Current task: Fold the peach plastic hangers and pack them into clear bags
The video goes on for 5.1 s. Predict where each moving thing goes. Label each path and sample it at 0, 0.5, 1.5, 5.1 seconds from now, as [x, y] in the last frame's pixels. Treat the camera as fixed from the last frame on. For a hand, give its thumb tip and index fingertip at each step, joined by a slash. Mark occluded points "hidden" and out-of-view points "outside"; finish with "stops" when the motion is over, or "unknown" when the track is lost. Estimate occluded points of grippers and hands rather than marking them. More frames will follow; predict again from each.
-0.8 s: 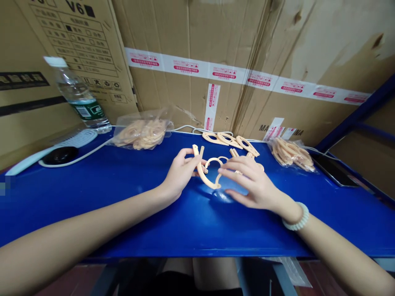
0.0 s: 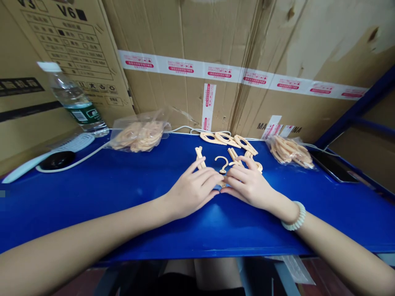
peach plastic hanger arm: [203, 167] [193, 173] [198, 164] [197, 157]
peach plastic hanger hook: [220, 176] [221, 188] [222, 161] [220, 155]
left hand: [216, 185]/[222, 180] [216, 187]/[211, 191] [194, 168]/[204, 168] [218, 190]/[220, 185]
right hand: [221, 188]/[224, 183] [219, 196]/[220, 187] [224, 173]/[219, 168] unknown

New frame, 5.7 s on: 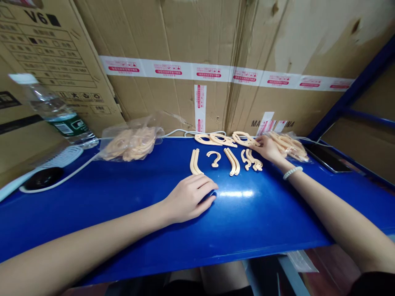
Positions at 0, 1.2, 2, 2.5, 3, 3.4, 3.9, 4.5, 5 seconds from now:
peach folding plastic hanger: [246, 139] [218, 176] [214, 184] [203, 205] [202, 208] [200, 205] [192, 198] [200, 194] [201, 193]
small curved peach hanger tip: hidden hidden [248, 152] [245, 175] [246, 184] [246, 187] [249, 133] [255, 158] hidden
left hand: [214, 195]/[218, 191] [208, 174]/[203, 175] [213, 183]/[206, 188] [217, 189]/[221, 193] [217, 189]/[210, 202] [217, 188]/[210, 200] [216, 178]/[215, 181] [210, 172]/[211, 172] [210, 173]/[211, 172]
right hand: [250, 145]/[254, 144] [232, 172]/[235, 172] [230, 175]/[234, 170] [223, 186]/[220, 187] [229, 187]/[220, 194] [230, 187]/[220, 194] [248, 149]/[243, 142] [255, 155]/[254, 154] [252, 172]/[243, 166]

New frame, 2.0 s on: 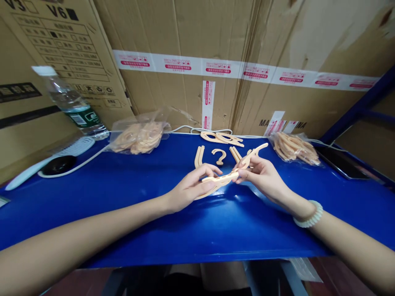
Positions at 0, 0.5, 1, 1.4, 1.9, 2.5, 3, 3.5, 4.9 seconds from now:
peach folding plastic hanger: [219, 181] [206, 202] [205, 204] [204, 202] [196, 193] [204, 190] [205, 189] [205, 189] [206, 180]
small curved peach hanger tip: [256, 150] [251, 175] [252, 184] [252, 186] [258, 132] [262, 158] hidden hidden hidden
left hand: [218, 180]/[210, 185] [221, 187]/[225, 192] [221, 187]/[213, 199] [221, 186]/[213, 197] [220, 176]/[219, 179] [215, 169]/[216, 169] [214, 170]/[216, 170] [215, 168]/[216, 168] [215, 168]/[210, 184]
right hand: [236, 173]/[240, 169] [227, 184]/[225, 185] [234, 186]/[225, 192] [234, 186]/[224, 192] [255, 148]/[250, 141] [262, 156]/[261, 155] [258, 173]/[249, 166] [262, 164]/[258, 160] [228, 189]/[227, 195]

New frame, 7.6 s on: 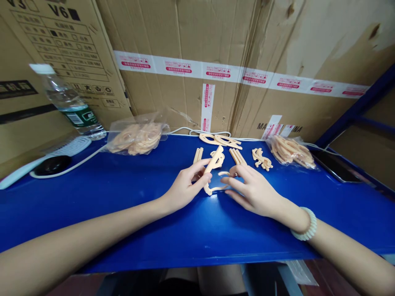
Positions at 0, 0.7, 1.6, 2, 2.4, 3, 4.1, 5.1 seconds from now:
peach folding plastic hanger: [210, 169] [212, 170] [209, 183] [205, 187] [195, 181] [192, 183] [207, 187] [183, 162]
small curved peach hanger tip: hidden hidden [247, 203] [235, 188] [254, 174] [259, 157] hidden hidden
peach plastic hanger hook: [223, 178] [217, 186] [209, 201] [204, 208] [198, 187] [208, 183] [234, 169] [240, 169]
left hand: [212, 174]/[216, 162] [209, 172]/[213, 170] [207, 183]/[207, 186] [213, 181]/[207, 190] [206, 166]/[208, 174] [201, 162]/[200, 164] [209, 179]/[209, 163] [202, 174]/[207, 180]
right hand: [228, 190]/[221, 182] [237, 167]/[233, 162] [222, 184]/[226, 194] [224, 188]/[225, 197] [246, 158]/[246, 166] [261, 160]/[254, 164] [228, 187]/[223, 185] [232, 176]/[237, 175]

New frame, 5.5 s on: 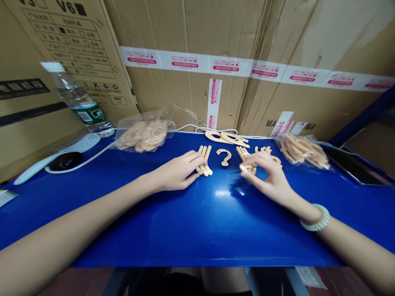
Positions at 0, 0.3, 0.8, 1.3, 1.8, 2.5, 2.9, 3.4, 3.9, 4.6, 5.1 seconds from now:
peach plastic hanger hook: [248, 167] [246, 166] [226, 155] stops
left hand: [200, 173]/[206, 171] [207, 175]/[207, 168] [212, 186]/[215, 169] [216, 200]/[217, 169] [214, 190]/[219, 171] [213, 187]/[218, 173] [212, 186]/[219, 173] [210, 182]/[217, 174] [209, 176]/[216, 167] [212, 176]/[217, 170] [218, 197]/[222, 196]
right hand: [242, 172]/[243, 169] [240, 171]/[238, 167] [224, 164]/[222, 162] [249, 173]/[243, 162] [262, 158]/[255, 154] [273, 166]/[261, 161] [267, 159]/[261, 153] [267, 156]/[263, 154] [267, 155]/[265, 154] [259, 151]/[255, 148] [242, 145]/[239, 138]

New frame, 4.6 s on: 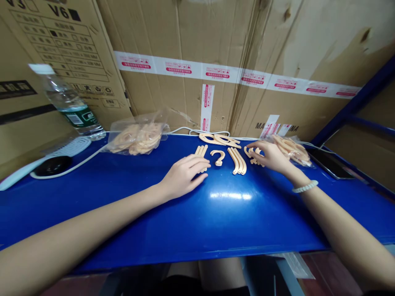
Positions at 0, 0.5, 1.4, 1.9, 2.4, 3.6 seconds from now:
peach folding plastic hanger: [227, 141] [228, 139] [240, 152] [223, 175] [218, 164] [205, 199]
left hand: [207, 175]/[211, 170] [213, 194]/[216, 193] [212, 178]/[216, 171] [216, 178]/[214, 174] [202, 162]/[201, 164] [219, 186]/[213, 198]
right hand: [249, 151]/[246, 149] [234, 145]/[232, 140] [255, 144]/[251, 141] [235, 171]/[230, 167] [242, 162]/[244, 164] [232, 187]/[223, 191]

